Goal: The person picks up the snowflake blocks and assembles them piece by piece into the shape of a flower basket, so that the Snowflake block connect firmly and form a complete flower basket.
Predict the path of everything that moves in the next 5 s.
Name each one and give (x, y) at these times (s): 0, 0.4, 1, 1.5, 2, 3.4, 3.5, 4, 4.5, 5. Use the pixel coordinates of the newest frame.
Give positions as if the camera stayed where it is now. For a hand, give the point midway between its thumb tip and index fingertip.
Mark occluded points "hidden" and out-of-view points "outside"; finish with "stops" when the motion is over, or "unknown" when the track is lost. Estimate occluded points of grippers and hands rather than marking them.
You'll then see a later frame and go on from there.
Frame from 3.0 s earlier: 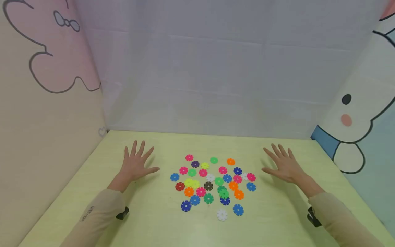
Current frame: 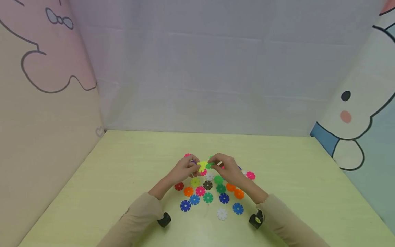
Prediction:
yellow snowflake block: (202, 167) (203, 168) (203, 176) (200, 177) (204, 171) (197, 176) (195, 176) (196, 178) (206, 174) (207, 175)
light green snowflake block: (210, 165) (209, 167) (210, 175) (205, 174) (207, 165) (199, 170) (197, 170) (196, 171) (206, 166) (206, 167)
blue snowflake block: hidden hidden hidden (226, 176) (216, 167) (203, 172) (201, 172) (201, 172) (210, 167) (211, 169)
orange snowflake block: (231, 187) (231, 187) (231, 187) (231, 187) (231, 187) (231, 187) (231, 187) (231, 186) (219, 172) (215, 173)
left hand: (199, 165) (200, 167) (201, 173) (198, 175) (202, 168) (195, 173) (193, 174) (194, 176) (204, 172) (204, 173)
right hand: (208, 165) (208, 168) (215, 173) (224, 177) (215, 169) (221, 175) (225, 179) (228, 187) (217, 173) (215, 175)

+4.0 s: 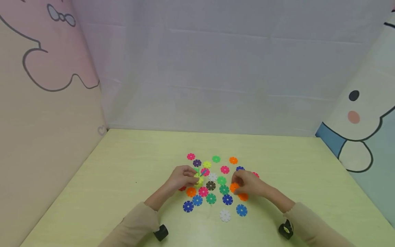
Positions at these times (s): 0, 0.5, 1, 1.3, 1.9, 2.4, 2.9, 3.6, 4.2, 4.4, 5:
yellow snowflake block: (199, 178) (210, 175) (210, 176) (210, 177) (210, 176) (201, 173) (204, 173) (211, 172) (212, 173) (212, 172) (215, 170)
light green snowflake block: (199, 172) (209, 166) (209, 168) (210, 168) (208, 168) (197, 166) (201, 165) (208, 163) stops
blue snowflake block: (204, 173) (214, 168) (214, 169) (215, 170) (214, 168) (202, 165) (207, 165) (213, 163) stops
orange snowflake block: (235, 187) (223, 173) (219, 174) (219, 175) (217, 174) (206, 170) (210, 170) (217, 167) (218, 167) (218, 167) (220, 163)
orange snowflake block: (243, 196) (243, 196) (243, 196) (243, 196) (243, 196) (243, 196) (240, 192) (219, 171) (218, 172) (218, 172) (220, 168)
left hand: (197, 176) (207, 172) (208, 173) (207, 174) (208, 174) (197, 171) (201, 171) (208, 169) (209, 169) (210, 169) (210, 166)
right hand: (232, 188) (221, 174) (218, 176) (217, 177) (218, 176) (239, 192) (238, 192) (217, 174) (217, 175) (218, 174) (220, 170)

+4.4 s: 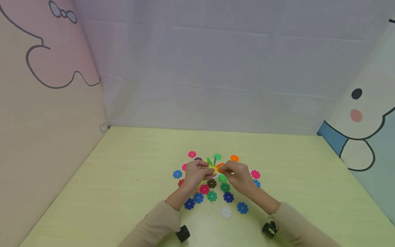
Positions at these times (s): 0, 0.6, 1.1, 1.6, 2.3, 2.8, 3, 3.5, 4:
light green snowflake block: (209, 162) (210, 160) (209, 162) (204, 165) (197, 168) hidden hidden hidden hidden
blue snowflake block: (215, 161) (215, 159) (214, 160) (206, 166) (206, 164) (206, 162) hidden hidden hidden
orange snowflake block: (220, 165) (221, 161) (220, 162) (209, 165) (207, 164) (211, 162) stops
pink snowflake block: (239, 181) (239, 181) (239, 181) (239, 181) (240, 178) (221, 170) stops
left hand: (211, 167) (212, 164) (208, 159) (210, 167) (208, 165) (211, 161) stops
right hand: (219, 172) (221, 168) (224, 168) (224, 170) (237, 178) (219, 170) stops

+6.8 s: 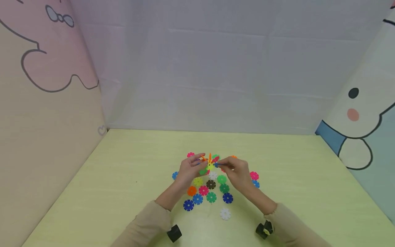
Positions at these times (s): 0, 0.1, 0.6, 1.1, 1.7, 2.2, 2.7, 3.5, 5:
blue snowflake block: (199, 162) (199, 162) hidden hidden hidden hidden hidden hidden (203, 176)
orange snowflake block: (203, 159) (203, 159) (203, 159) (201, 162) (204, 160) (196, 168) (197, 168) (201, 163) hidden
orange snowflake block: (210, 158) (210, 158) (209, 158) (207, 160) (210, 159) (201, 164) (202, 163) (206, 160) (199, 164)
pink snowflake block: (215, 160) (215, 159) (214, 159) (213, 161) (215, 160) (207, 163) (208, 163) (211, 159) (204, 160)
blue snowflake block: (218, 165) (218, 165) (217, 165) (215, 167) (218, 165) (211, 166) (212, 166) (216, 162) (211, 161)
light green snowflake block: (222, 179) (222, 179) (222, 179) (222, 179) (222, 179) (222, 179) (223, 179) (217, 166) (215, 166)
right hand: (217, 166) (217, 166) (216, 167) (215, 168) (217, 165) (220, 177) (223, 178) (217, 169) (223, 183)

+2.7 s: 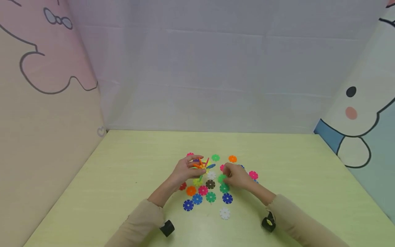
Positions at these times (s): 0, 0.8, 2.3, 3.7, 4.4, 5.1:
blue snowflake block: (211, 166) (215, 162) (210, 160) (211, 159) (209, 159) (204, 159)
light green snowflake block: (222, 178) (216, 166) (214, 166) (215, 162) (213, 163) (209, 163)
dark green snowflake block: (224, 188) (224, 188) (224, 188) (217, 169) (215, 169) (210, 169)
right hand: (222, 178) (216, 169) (222, 183) (217, 170) (231, 167) (252, 174)

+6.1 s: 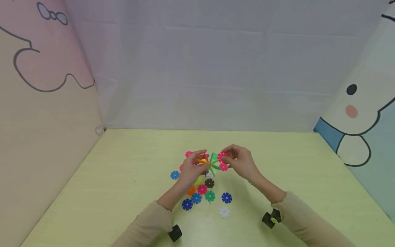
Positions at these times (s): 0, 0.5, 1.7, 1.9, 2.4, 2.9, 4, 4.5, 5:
blue snowflake block: (206, 173) (205, 173) (207, 180) (208, 179) (210, 176) (212, 172) (209, 178) (213, 176) (216, 172)
orange snowflake block: (202, 161) (202, 162) (200, 167) (200, 166) (202, 166) (204, 164) (202, 179) (207, 180) (211, 178)
blue snowflake block: (211, 157) (210, 157) (206, 161) (205, 162) (205, 159) (206, 155) (197, 165) stops
light green snowflake block: (215, 162) (213, 160) (210, 164) (210, 164) (211, 161) (212, 158) hidden (205, 164) (205, 162)
dark green snowflake block: (217, 167) (216, 167) (214, 169) (215, 168) (216, 164) (216, 159) hidden (210, 165) (210, 162)
pink snowflake block: (223, 157) (220, 157) (215, 158) (215, 157) (215, 154) (216, 151) (202, 157) stops
blue snowflake block: (251, 183) hidden (253, 180) (240, 173) (224, 163) (222, 159) (212, 161) (215, 160) (214, 156)
white snowflake block: (245, 174) (245, 174) (245, 174) hidden hidden hidden (245, 174) (223, 167) (223, 163)
right hand: (221, 156) (217, 157) (251, 180) (240, 173) (222, 161) (222, 159) (244, 174) (221, 166) (220, 163)

